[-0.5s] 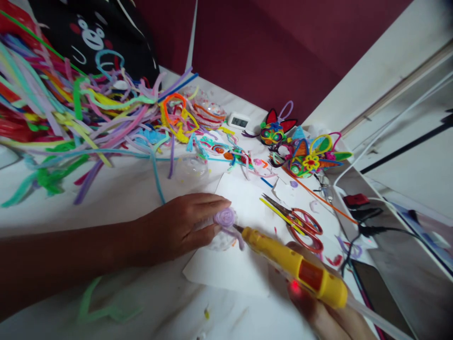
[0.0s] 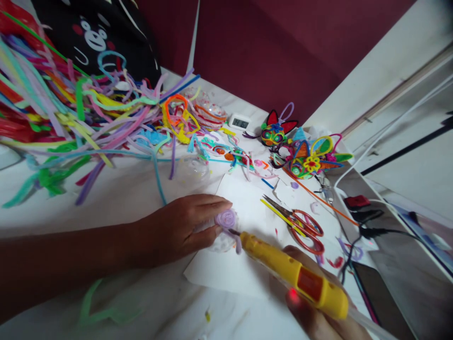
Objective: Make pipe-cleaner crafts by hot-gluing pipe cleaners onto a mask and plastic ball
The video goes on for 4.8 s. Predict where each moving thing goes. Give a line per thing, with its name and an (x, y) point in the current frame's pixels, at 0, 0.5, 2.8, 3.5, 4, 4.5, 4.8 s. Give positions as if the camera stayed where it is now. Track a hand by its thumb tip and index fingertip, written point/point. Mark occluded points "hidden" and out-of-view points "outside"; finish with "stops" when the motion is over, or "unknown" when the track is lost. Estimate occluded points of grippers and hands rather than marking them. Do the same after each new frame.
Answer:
yellow hot glue gun: hidden (290, 277) (296, 277) (293, 278) (296, 274) (300, 270) (299, 267)

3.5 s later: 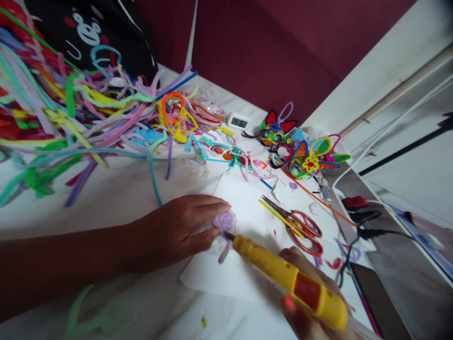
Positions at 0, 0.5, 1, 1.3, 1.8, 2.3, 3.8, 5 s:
yellow hot glue gun: (292, 282) (296, 278) (299, 274) (298, 271) (293, 262) (261, 247) (254, 277) (254, 277)
clear plastic ball with purple pipe-cleaner spiral: (223, 228) (222, 228) (222, 228) (222, 228) (223, 228) (223, 229) (221, 229) (209, 227)
left hand: (221, 231)/(235, 219) (220, 230)/(235, 212) (219, 230)/(236, 217) (220, 231)/(236, 217) (219, 229)/(234, 218) (217, 228)/(233, 212) (215, 228)/(226, 224) (199, 250)/(220, 212)

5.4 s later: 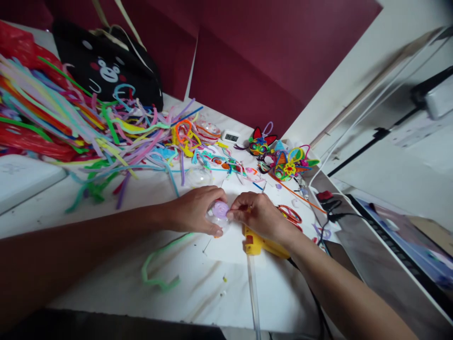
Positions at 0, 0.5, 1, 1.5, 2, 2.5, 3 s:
yellow hot glue gun: (256, 243) (256, 243) (256, 243) (256, 243) (256, 243) (256, 243) (253, 234)
left hand: (219, 234)/(224, 209) (217, 229)/(225, 207) (220, 219)/(226, 209) (220, 220)/(225, 212) (218, 230)/(225, 206) (224, 222)/(228, 214) (222, 222)/(230, 210)
right hand: (228, 214)/(231, 215) (233, 216)/(232, 216) (239, 215)/(233, 215) (234, 214)/(229, 210) (235, 217)/(230, 213) (234, 221)/(232, 222) (260, 242)/(252, 236)

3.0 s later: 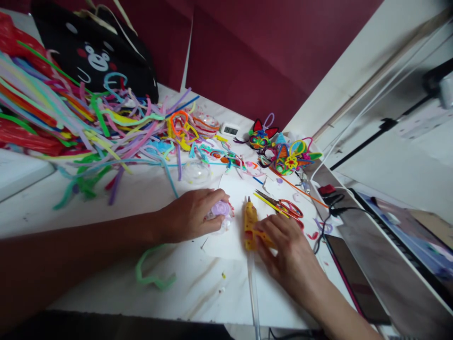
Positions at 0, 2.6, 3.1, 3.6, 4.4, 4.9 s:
yellow hot glue gun: (253, 230) hidden hidden (275, 242) stops

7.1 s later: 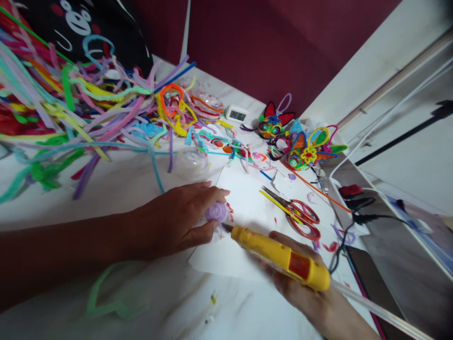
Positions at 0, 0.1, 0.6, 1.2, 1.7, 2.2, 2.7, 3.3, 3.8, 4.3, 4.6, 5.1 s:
yellow hot glue gun: (283, 259) (285, 259) (285, 253) (268, 238) (258, 256) stops
left hand: (218, 223)/(231, 200) (218, 221)/(231, 199) (218, 223)/(231, 198) (215, 222)/(229, 200) (212, 222)/(227, 207) (213, 223)/(226, 209) (211, 223)/(224, 210) (210, 219)/(228, 176) (211, 227)/(229, 185) (204, 234)/(225, 181) (203, 234)/(233, 192) (213, 222)/(230, 194)
right hand: (272, 276)/(268, 271) (273, 274)/(266, 268) (275, 270)/(268, 264) (276, 250)/(267, 236) (236, 244)/(232, 232) (232, 222)/(230, 227) (230, 218)/(231, 220) (221, 219)/(220, 213) (220, 216)/(220, 212) (222, 220)/(218, 217) (226, 227)/(224, 217) (227, 223)/(218, 211)

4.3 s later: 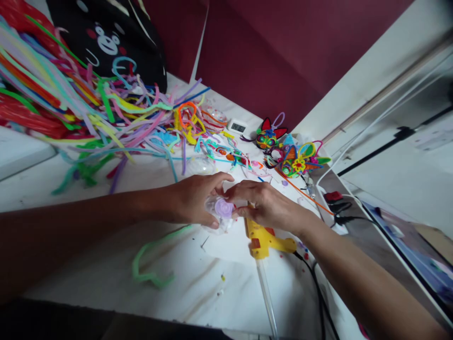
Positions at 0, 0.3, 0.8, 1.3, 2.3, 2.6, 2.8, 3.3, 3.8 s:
left hand: (216, 225)/(233, 183) (218, 223)/(240, 192) (224, 215)/(236, 194) (221, 217)/(234, 209) (224, 219)/(237, 215) (224, 218)/(243, 205) (225, 217)/(244, 203) (227, 217)/(244, 204) (225, 218)/(240, 201)
right hand: (231, 213)/(228, 211) (234, 219)/(233, 211) (234, 217)/(226, 207) (235, 219)/(233, 214) (234, 219)/(239, 228) (236, 220)/(238, 229) (237, 221)/(238, 230) (237, 218)/(238, 227) (252, 227)/(242, 223)

